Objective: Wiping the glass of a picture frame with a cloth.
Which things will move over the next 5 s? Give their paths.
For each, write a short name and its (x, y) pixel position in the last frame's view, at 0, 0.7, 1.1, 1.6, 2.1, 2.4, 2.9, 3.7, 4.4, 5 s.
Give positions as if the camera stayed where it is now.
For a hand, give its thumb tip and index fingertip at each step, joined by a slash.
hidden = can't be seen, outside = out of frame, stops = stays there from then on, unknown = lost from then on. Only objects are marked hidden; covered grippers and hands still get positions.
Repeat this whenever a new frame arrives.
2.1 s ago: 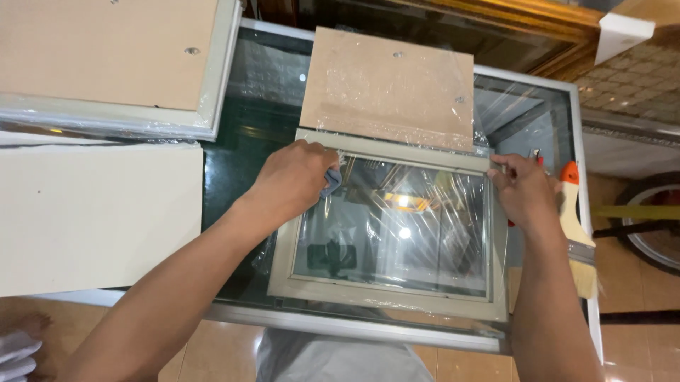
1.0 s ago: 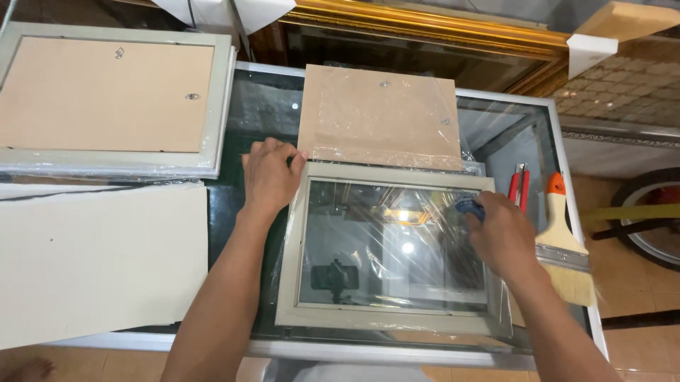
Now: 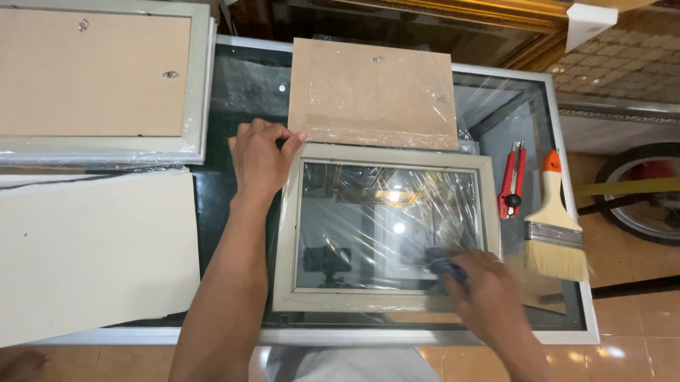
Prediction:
blue cloth: (446, 267) (381, 245) (405, 230) (453, 221) (310, 192) (464, 186) (309, 173) (423, 275) (304, 241) (464, 233)
right hand: (449, 281)/(449, 266) (384, 255)/(394, 243) (400, 242)/(410, 234) (454, 231)/(465, 225) (316, 201)/(324, 190) (462, 195)/(477, 192) (318, 184)/(315, 169) (435, 290)/(421, 263) (322, 250)/(314, 236) (470, 247)/(468, 233)

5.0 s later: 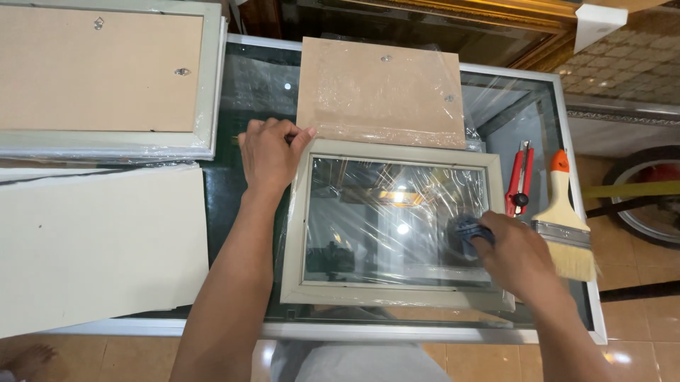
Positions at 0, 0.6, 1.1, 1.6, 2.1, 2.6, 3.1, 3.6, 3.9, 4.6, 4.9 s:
blue cloth: (473, 232) (374, 205) (404, 197) (383, 174) (476, 210) (480, 272) (326, 255) (454, 240) (321, 225) (353, 208) (368, 204)
right hand: (479, 246)/(476, 233) (384, 215)/(387, 204) (411, 208)/(412, 193) (395, 185)/(389, 169) (490, 220)/(478, 203) (502, 287)/(481, 259) (339, 266)/(332, 249) (458, 255)/(462, 238) (330, 237)/(329, 220) (357, 217)/(363, 206) (371, 215)/(379, 205)

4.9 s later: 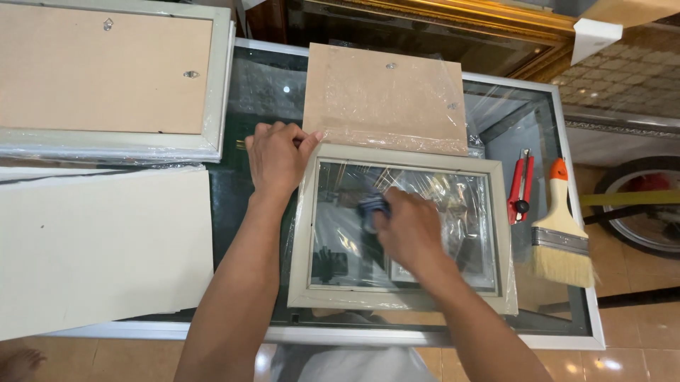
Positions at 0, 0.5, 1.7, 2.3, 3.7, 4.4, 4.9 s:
blue cloth: (374, 208) (402, 198) (322, 171) (384, 268) (344, 179) (478, 181) (482, 275)
right hand: (377, 220)/(384, 210) (407, 209)/(413, 201) (334, 178)/(326, 167) (397, 278)/(380, 256) (364, 179)/(351, 167) (488, 194)/(479, 172) (505, 288)/(482, 265)

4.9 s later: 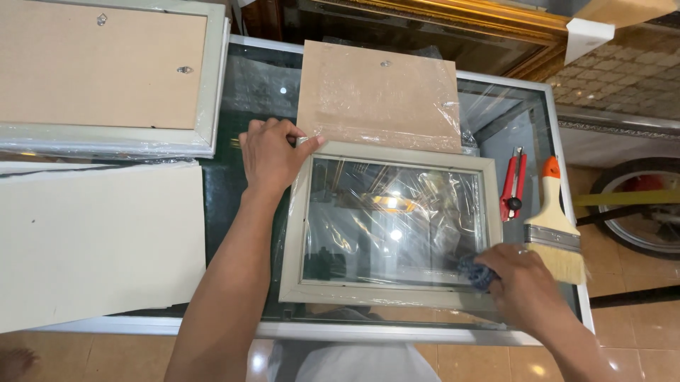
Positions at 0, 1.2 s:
blue cloth: (477, 272) (483, 250)
right hand: (499, 284)/(477, 262) (495, 269)/(489, 247)

